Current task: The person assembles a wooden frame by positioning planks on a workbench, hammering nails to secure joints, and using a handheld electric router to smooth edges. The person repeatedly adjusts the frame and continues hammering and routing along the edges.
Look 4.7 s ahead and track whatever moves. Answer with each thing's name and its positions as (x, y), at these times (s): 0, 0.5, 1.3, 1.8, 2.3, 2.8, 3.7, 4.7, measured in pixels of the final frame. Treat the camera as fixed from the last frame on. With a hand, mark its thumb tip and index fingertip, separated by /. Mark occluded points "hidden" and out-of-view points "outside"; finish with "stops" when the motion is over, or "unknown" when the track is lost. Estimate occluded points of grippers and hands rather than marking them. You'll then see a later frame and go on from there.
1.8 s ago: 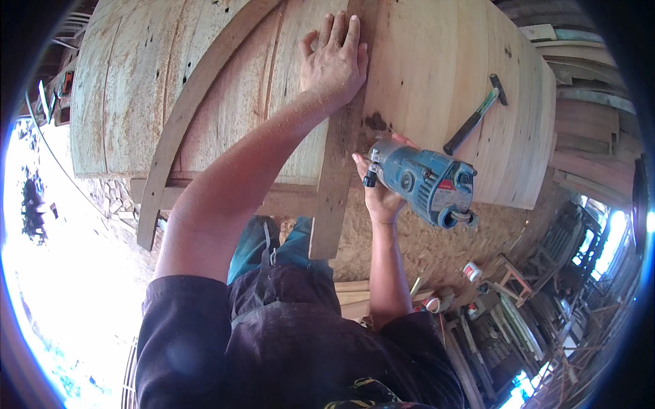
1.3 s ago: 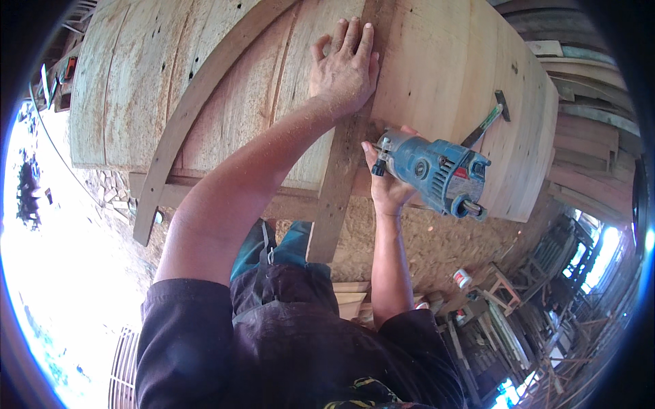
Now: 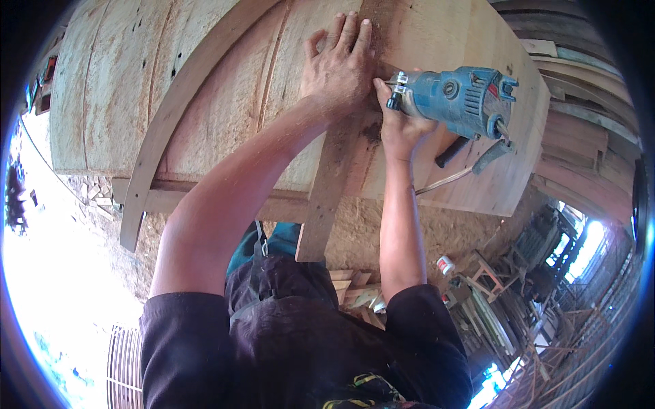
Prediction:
blue electric trim router: (452, 99) (457, 73) (467, 48) (488, 33) (488, 20) (486, 17) (490, 35) (462, 260)
left hand: (371, 54)/(364, 22) (366, 57)/(364, 23) (369, 63)/(366, 28) (374, 73)/(370, 26) (378, 75)/(370, 28) (374, 71)/(369, 27) (371, 73)/(369, 29) (397, 155)/(396, 111)
right hand: (377, 81)/(413, 71) (384, 59)/(405, 57) (395, 33)/(427, 27) (412, 22)/(440, 16) (421, 9)/(439, 6) (418, 5)/(440, 3) (429, 8)/(457, 10) (430, 237)/(457, 224)

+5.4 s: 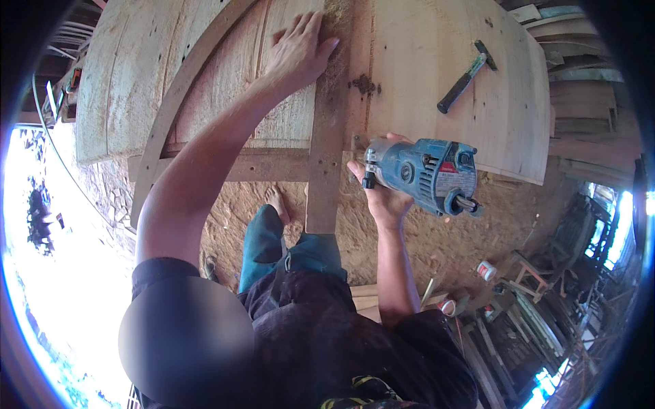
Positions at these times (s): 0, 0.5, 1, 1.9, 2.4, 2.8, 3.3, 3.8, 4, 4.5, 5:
blue electric trim router: (420, 174) (409, 177) (417, 118) outside outside outside outside outside (453, 48) (486, 205) (491, 231)
left hand: (331, 41)/(315, 13) (344, 36)/(333, 9) (342, 41)/(334, 13) (348, 50)/(339, 21) (357, 47)/(344, 18) (359, 48)/(343, 18) (355, 48)/(342, 17) (347, 51)/(337, 20) (338, 46)/(328, 17) (514, 185)/(520, 174) (514, 209)/(518, 194)
right hand: (357, 167)/(392, 138) (343, 156)/(383, 129) (348, 110)/(390, 88) outside outside outside outside outside (382, 52)/(420, 31) (415, 202)/(435, 173) (429, 232)/(452, 209)

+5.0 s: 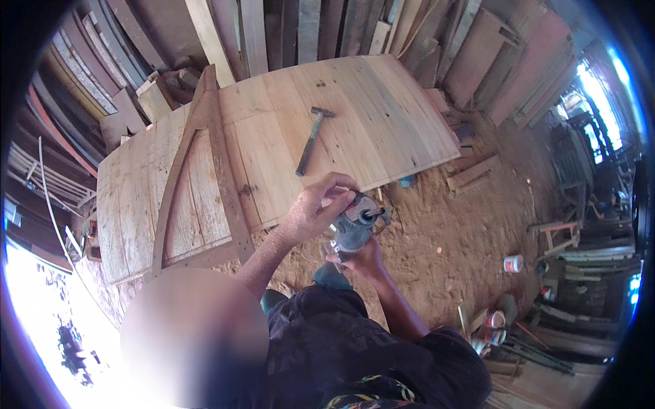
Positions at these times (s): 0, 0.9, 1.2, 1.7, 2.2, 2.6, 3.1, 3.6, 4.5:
blue electric trim router: (354, 223) (406, 125) (409, 124) (402, 123) stops
hammer with green and black handle: (312, 139) (312, 139) (312, 139) (312, 139) (312, 139) (312, 139) (319, 139) (325, 133) (194, 255)
triangular wooden frame with curved side: (224, 169) (224, 169) (224, 169) (227, 200) (234, 179) (226, 179) (180, 184) (216, 194) (264, 250)
left hand: (346, 195)/(350, 183) (227, 278)/(207, 247) (234, 274)/(218, 237) (228, 264)/(223, 233) (234, 260)/(230, 229) (231, 258)/(230, 237) (195, 235)/(171, 206) (142, 293)/(157, 274) (189, 295)/(207, 290)
right hand: (327, 255)/(340, 230) (389, 129)/(391, 130) (390, 125)/(397, 132) (338, 175)/(341, 184) (270, 224)/(266, 232) (262, 223)/(255, 232) (307, 162)/(324, 151) (319, 155)/(323, 154) (226, 244)/(204, 239)

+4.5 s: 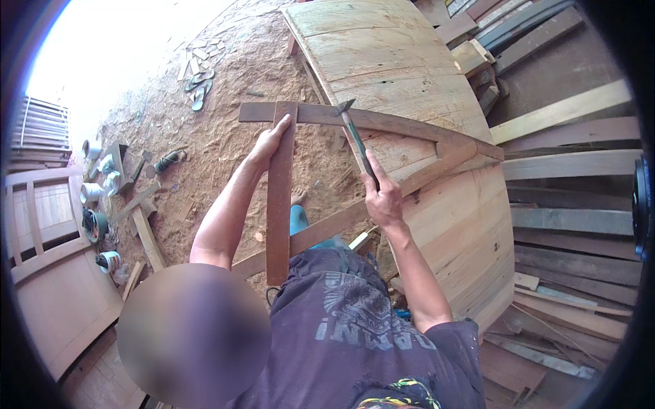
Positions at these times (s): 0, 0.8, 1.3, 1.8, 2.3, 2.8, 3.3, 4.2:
hammer with green and black handle: (357, 141) (343, 134) (440, 163) (401, 147) (387, 141) (409, 147) (453, 159) (456, 178)
triangular wooden frame with curved side: (353, 213) (363, 209) (390, 193) (376, 197) (371, 198) (389, 191) (399, 186) (394, 191)
left hand: (289, 117)/(293, 137) (286, 116)/(290, 136) (280, 109)/(282, 132) (282, 109)/(283, 131) (284, 110)/(285, 131) (278, 107)/(279, 129) (275, 103)/(275, 124) (243, 109)/(242, 131)
right hand: (364, 174)/(370, 149) (354, 164)/(355, 138) (425, 186)/(441, 174) (394, 178)/(406, 159) (389, 175)/(395, 152) (400, 175)/(413, 157) (440, 178)/(454, 168) (435, 183)/(434, 189)

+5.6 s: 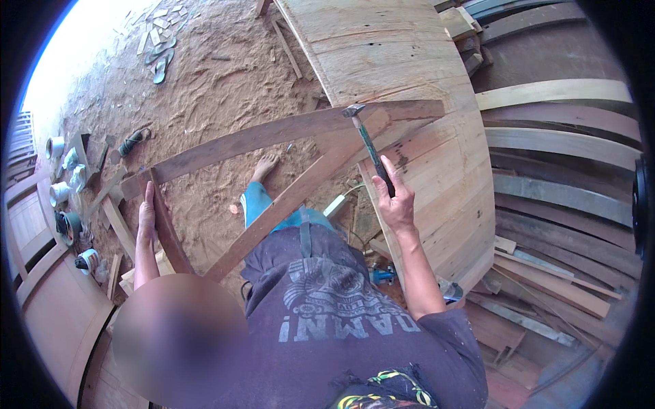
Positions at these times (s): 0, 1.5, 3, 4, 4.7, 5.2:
hammer with green and black handle: (369, 146) (367, 143) (400, 320) (347, 256) (374, 236) (362, 205)
triangular wooden frame with curved side: (297, 194) (297, 196) (411, 172) (396, 189) (408, 184) (398, 170)
left hand: (149, 182)/(161, 200) (155, 181)/(167, 197) (339, 175)/(391, 165) (339, 122)/(354, 103) (376, 108)/(388, 92) (383, 108)/(394, 91)
right hand: (375, 177)/(384, 156) (377, 174)/(378, 152) (389, 306)/(382, 298) (326, 248)/(325, 254) (355, 223)/(351, 231) (331, 225)/(348, 224)

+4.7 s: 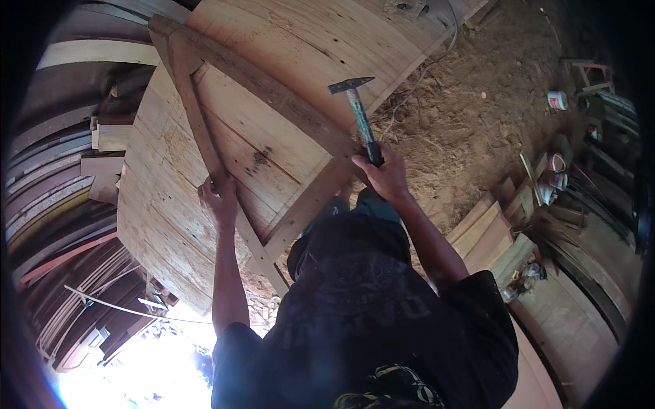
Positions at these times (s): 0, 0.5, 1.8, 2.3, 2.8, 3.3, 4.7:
hammer with green and black handle: (361, 120) (329, 182) (330, 178) (329, 174) (319, 109) (323, 112) (186, 108)
triangular wooden frame with curved side: (281, 102) (275, 104) (275, 104) (270, 99) (244, 84) stops
left hand: (234, 180)/(213, 177) (228, 177)/(207, 177) (230, 177)/(207, 177) (234, 180)/(212, 180) (213, 130)/(189, 131) (210, 119)/(192, 123) (215, 122)/(195, 119)
right hand: (353, 160)/(365, 150) (360, 213)/(354, 189) (359, 203)/(348, 178) (356, 199)/(351, 176) (328, 136)/(343, 125) (332, 140)/(345, 129) (198, 121)/(192, 103)

